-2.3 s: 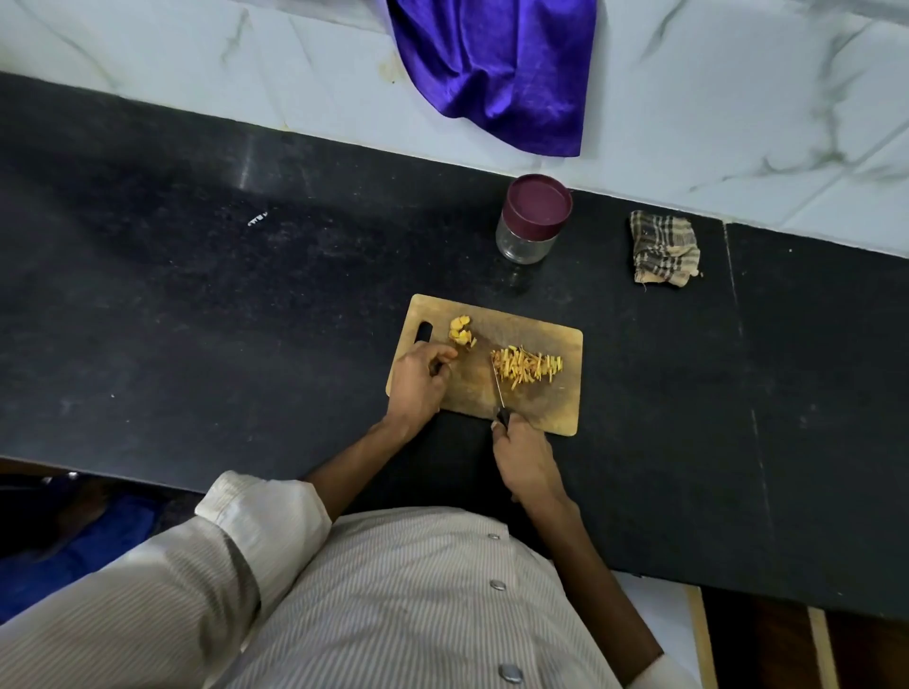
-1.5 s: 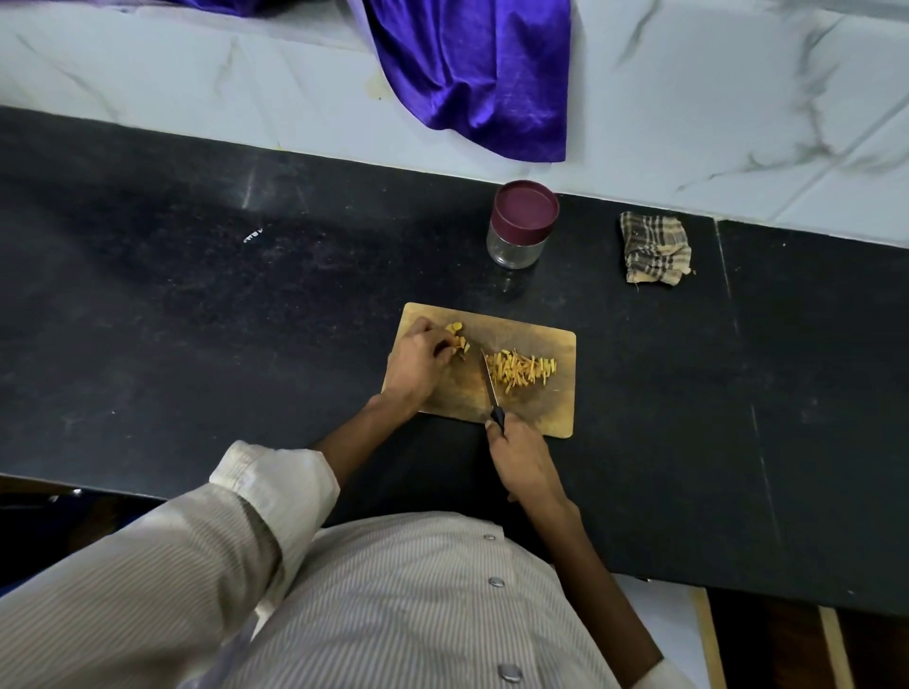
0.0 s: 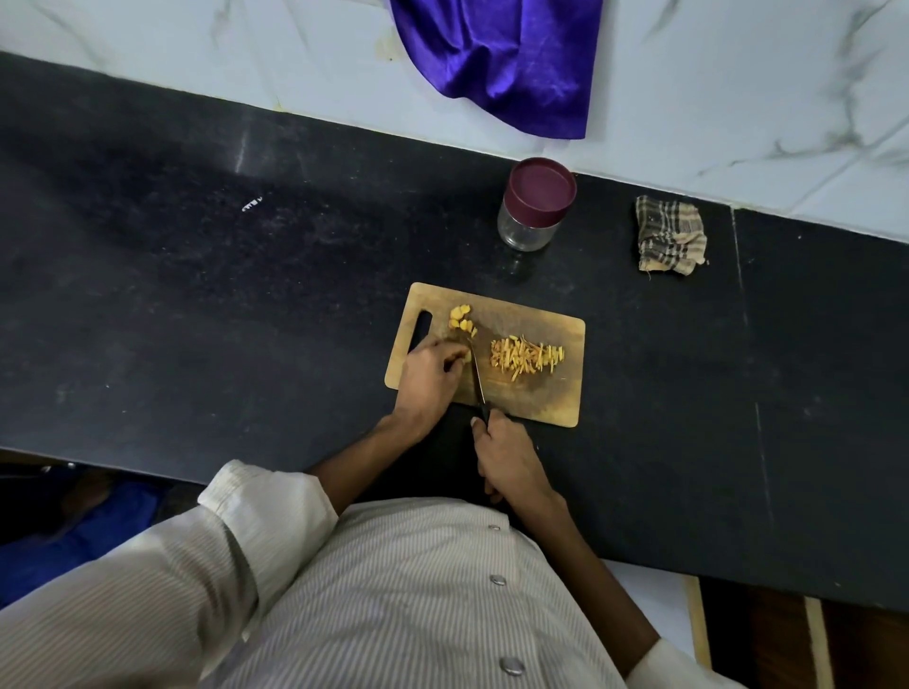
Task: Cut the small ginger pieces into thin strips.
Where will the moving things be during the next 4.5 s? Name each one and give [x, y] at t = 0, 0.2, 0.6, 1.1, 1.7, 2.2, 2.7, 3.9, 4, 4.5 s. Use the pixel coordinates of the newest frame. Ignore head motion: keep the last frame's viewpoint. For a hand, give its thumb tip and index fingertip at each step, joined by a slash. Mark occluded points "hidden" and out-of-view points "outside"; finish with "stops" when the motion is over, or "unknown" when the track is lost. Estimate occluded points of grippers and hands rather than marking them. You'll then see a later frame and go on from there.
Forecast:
small black-handled knife: [480, 392] [480, 393] [480, 398] [487, 391] [475, 390] [486, 391] [487, 394] [479, 398] [470, 398] [498, 395]
left hand: [459, 360]/[468, 350] [459, 365]/[468, 355] [455, 367]/[468, 352] [448, 370]/[462, 352] [452, 375]/[464, 356] [452, 394]/[460, 370] [445, 368]/[461, 351] [439, 370]/[455, 349] [436, 369]/[452, 348] [443, 366]/[458, 343]
right hand: [472, 415]/[475, 433] [473, 413]/[477, 432] [472, 424]/[478, 439] [478, 409]/[482, 421] [470, 410]/[474, 426] [474, 413]/[481, 428] [479, 416]/[483, 429] [474, 423]/[476, 443] [467, 424]/[470, 442] [498, 406]/[502, 424]

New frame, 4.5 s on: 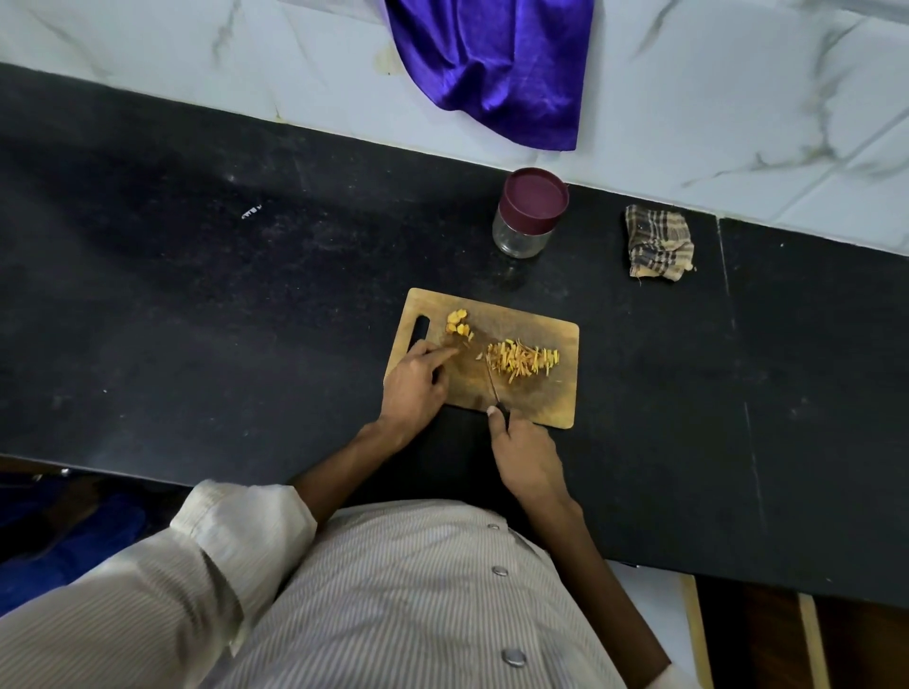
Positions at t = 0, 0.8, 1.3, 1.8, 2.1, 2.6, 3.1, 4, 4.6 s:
small ginger slice: hidden hidden [468, 331] [468, 333] [463, 329] [462, 358] [470, 358] stops
left hand: [441, 369]/[456, 347] [440, 342]/[452, 318] [463, 324]/[467, 307] [464, 326]/[468, 317] [455, 324]/[461, 323] [455, 354]/[460, 342] [463, 360]/[467, 350] stops

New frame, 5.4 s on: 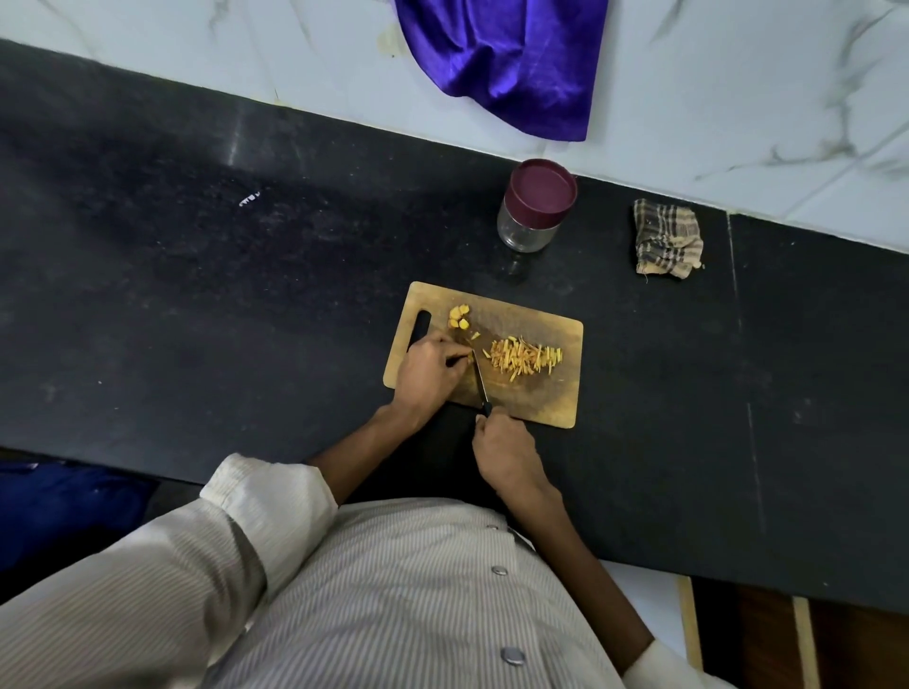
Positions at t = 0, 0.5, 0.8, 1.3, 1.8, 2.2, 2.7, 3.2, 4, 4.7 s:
small black-handled knife: [481, 391] [488, 392] [483, 390] [480, 391] [491, 393] [474, 392] [497, 394] [508, 394] [500, 396] [498, 399]
left hand: [465, 358]/[468, 346] [465, 360]/[467, 347] [463, 360]/[467, 347] [464, 360]/[466, 352] [458, 359]/[464, 348] [455, 354]/[458, 343] [455, 355]/[459, 344] [469, 357]/[487, 340] [474, 332]/[476, 320] [457, 330]/[457, 329]
right hand: [480, 413]/[487, 422] [483, 410]/[489, 419] [479, 408]/[485, 417] [478, 411]/[488, 420] [487, 412]/[491, 422] [472, 416]/[479, 425] [497, 408]/[502, 418] [507, 410]/[518, 411] [499, 407]/[504, 423] [498, 410]/[500, 426]

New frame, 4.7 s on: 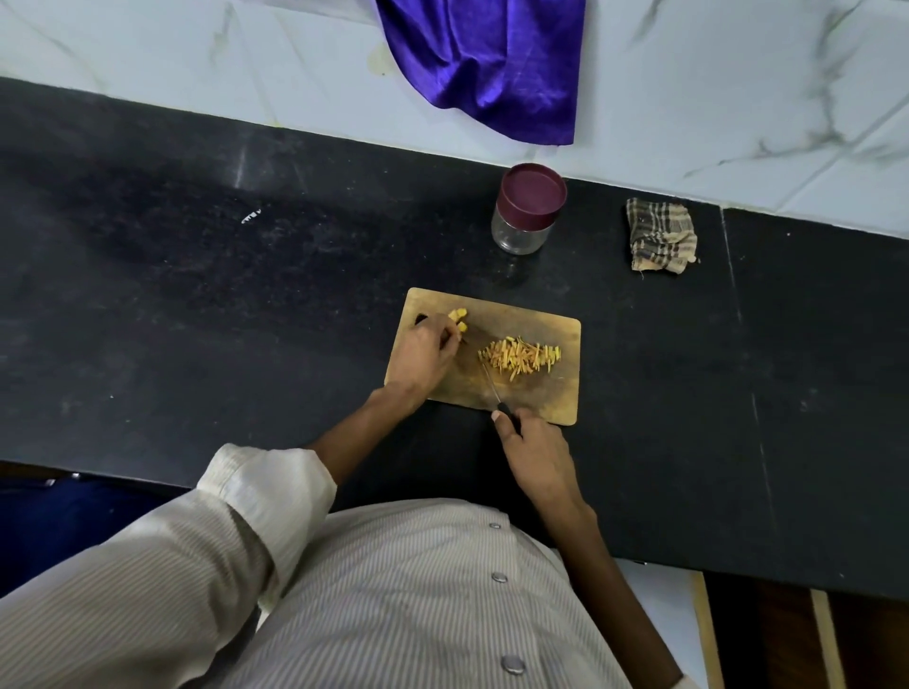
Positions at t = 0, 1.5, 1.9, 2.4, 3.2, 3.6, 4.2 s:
small black-handled knife: [497, 398] [490, 394] [497, 381] [504, 380] [510, 376] [501, 382] [489, 382]
small ginger slice: [462, 327] [463, 327] [459, 341] [460, 350] [460, 350] [460, 350] [469, 354]
left hand: [454, 333]/[455, 331] [462, 327]/[464, 319] [460, 343]/[461, 336] [447, 344]/[456, 336] [487, 346]/[486, 324] [444, 345]/[451, 327] [465, 357]/[464, 347]
right hand: [497, 408]/[501, 424] [492, 410]/[497, 423] [495, 389]/[497, 413] [512, 396]/[499, 419] [516, 389]/[499, 406] [505, 394]/[493, 412] [486, 400]/[487, 408]

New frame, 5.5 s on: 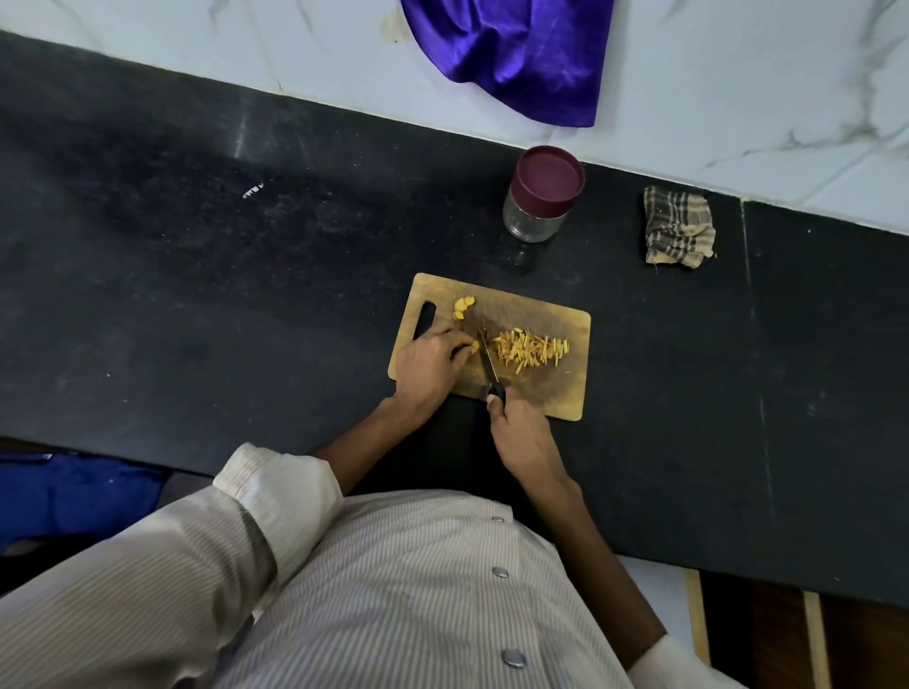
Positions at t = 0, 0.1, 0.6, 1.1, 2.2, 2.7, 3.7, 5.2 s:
right hand: [491, 392]/[495, 403] [491, 393]/[494, 405] [486, 403]/[492, 412] [485, 394]/[491, 400] [495, 386]/[499, 393] [484, 391]/[487, 399] [488, 411]/[496, 419] [482, 401]/[491, 407]

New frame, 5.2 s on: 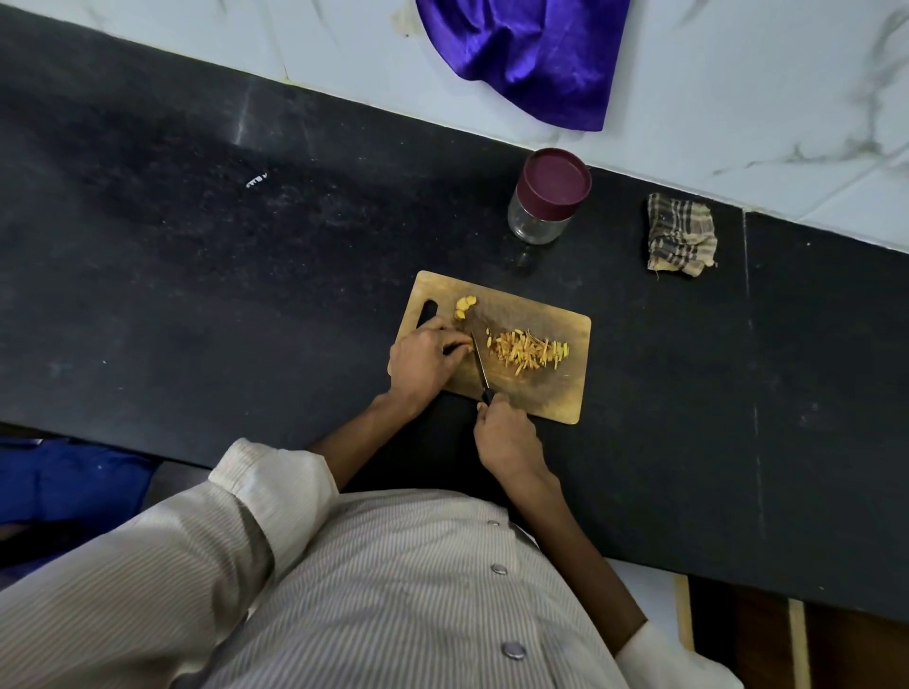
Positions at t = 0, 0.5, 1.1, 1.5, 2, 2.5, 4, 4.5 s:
left hand: [468, 347]/[469, 340] [467, 346]/[470, 340] [467, 345]/[469, 338] [462, 347]/[466, 342] [456, 362]/[464, 348] [446, 345]/[456, 331] [470, 301]/[466, 297] [468, 297]/[470, 296]
right hand: [481, 401]/[489, 408] [489, 399]/[494, 407] [482, 397]/[486, 407] [479, 399]/[484, 410] [481, 404]/[488, 413] [478, 401]/[484, 409] [497, 393]/[499, 402] [498, 393]/[499, 404]

